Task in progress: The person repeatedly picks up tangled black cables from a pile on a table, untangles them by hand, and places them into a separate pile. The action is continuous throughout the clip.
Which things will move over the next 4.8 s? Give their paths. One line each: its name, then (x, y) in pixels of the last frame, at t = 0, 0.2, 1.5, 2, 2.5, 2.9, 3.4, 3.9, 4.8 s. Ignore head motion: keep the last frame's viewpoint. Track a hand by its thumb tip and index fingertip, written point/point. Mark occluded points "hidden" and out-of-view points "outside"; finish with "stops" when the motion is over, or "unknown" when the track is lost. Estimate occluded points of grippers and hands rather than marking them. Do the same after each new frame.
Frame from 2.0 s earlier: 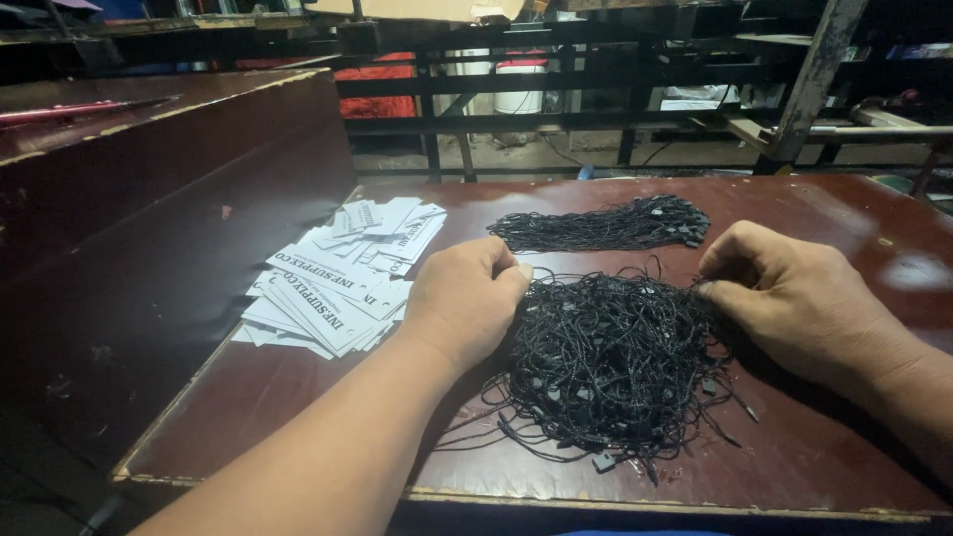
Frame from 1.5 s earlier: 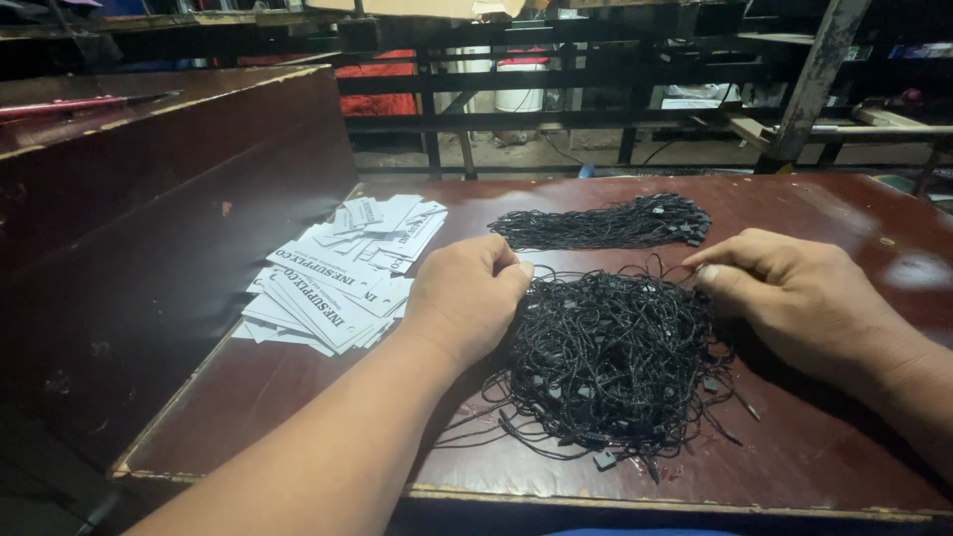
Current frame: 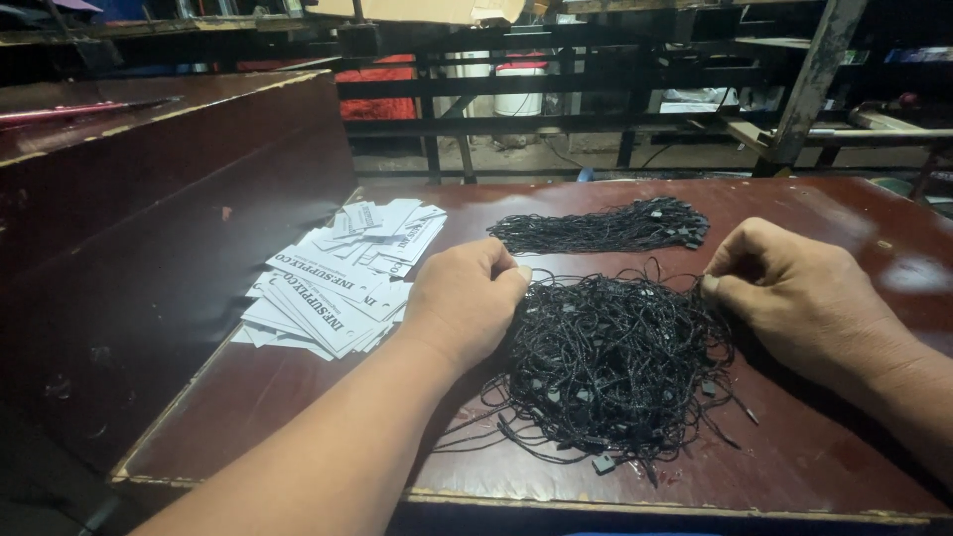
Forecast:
thin black tag cord: hidden hidden hidden hidden hidden hidden (678, 250) (669, 258) (644, 245)
left hand: (516, 270)/(513, 292) (517, 270)/(514, 293) (520, 266)/(513, 294) (531, 238)/(490, 293) (530, 216)/(512, 267) (699, 309)/(702, 227) (668, 258)/(661, 287) (663, 278)/(638, 292) (552, 224)/(551, 227)
right hand: (712, 287)/(715, 288) (706, 278)/(705, 279) (712, 286)/(701, 273) (714, 286)/(698, 272) (712, 298)/(702, 284) (702, 264)/(694, 255) (712, 267)/(697, 252) (746, 257)/(726, 258) (725, 263)/(720, 271)

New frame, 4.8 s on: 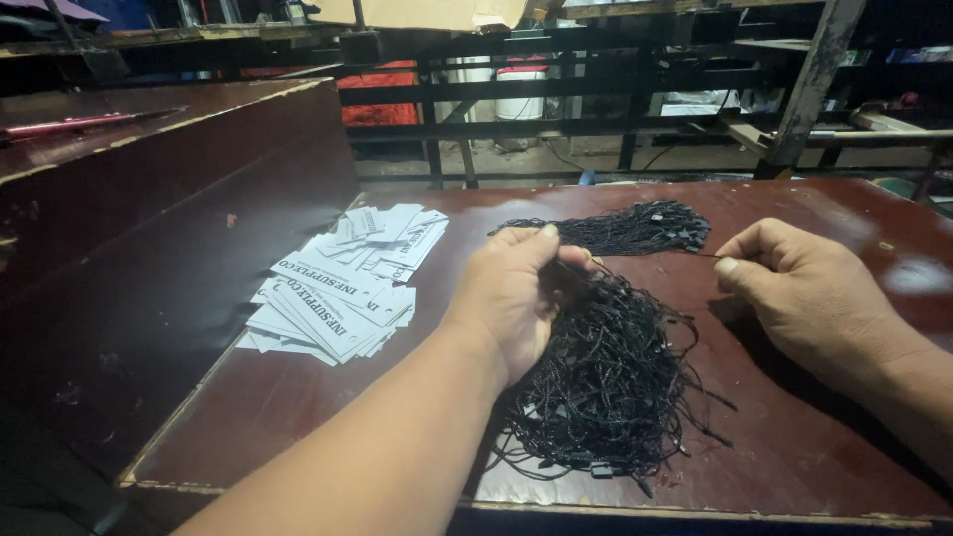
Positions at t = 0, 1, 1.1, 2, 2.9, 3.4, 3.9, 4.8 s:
thin black tag cord: (640, 250) (655, 240) (655, 239) (700, 273) (613, 247) (595, 265) (600, 268) hidden
left hand: (550, 230)/(548, 233) (542, 223)/(539, 239) (547, 225)/(541, 241) (687, 291)/(684, 306) (500, 232)/(507, 256) (462, 269)/(477, 248) (511, 276)/(509, 283) (553, 270)/(498, 242)
right hand: (721, 267)/(717, 275) (755, 243)/(753, 249) (759, 243)/(762, 244) (731, 239)/(731, 240) (722, 249)/(721, 263) (719, 256)/(706, 255) (686, 271)/(687, 270) (665, 270)/(675, 251)

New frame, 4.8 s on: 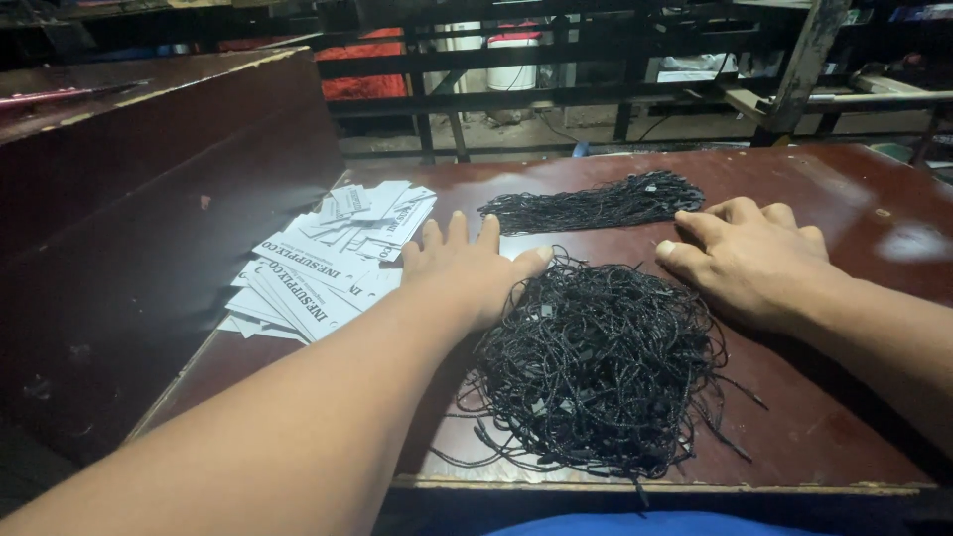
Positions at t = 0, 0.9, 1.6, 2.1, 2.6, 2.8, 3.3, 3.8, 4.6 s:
thin black tag cord: hidden hidden hidden hidden hidden hidden hidden (663, 266) (648, 241)
left hand: (546, 244)/(488, 216) (564, 261)/(545, 279) (554, 258)/(541, 276) (554, 256)/(542, 274) (554, 258)/(540, 273) (554, 258)/(543, 275) (557, 259)/(543, 278) (631, 246)/(636, 190) (626, 249)/(625, 262)
right hand: (661, 241)/(671, 221) (672, 263)/(696, 284) (668, 270)/(691, 284) (668, 280)/(662, 281) (677, 257)/(694, 272) (668, 277)/(659, 283) (678, 271)/(686, 274) (685, 284)/(694, 267) (714, 240)/(706, 243)

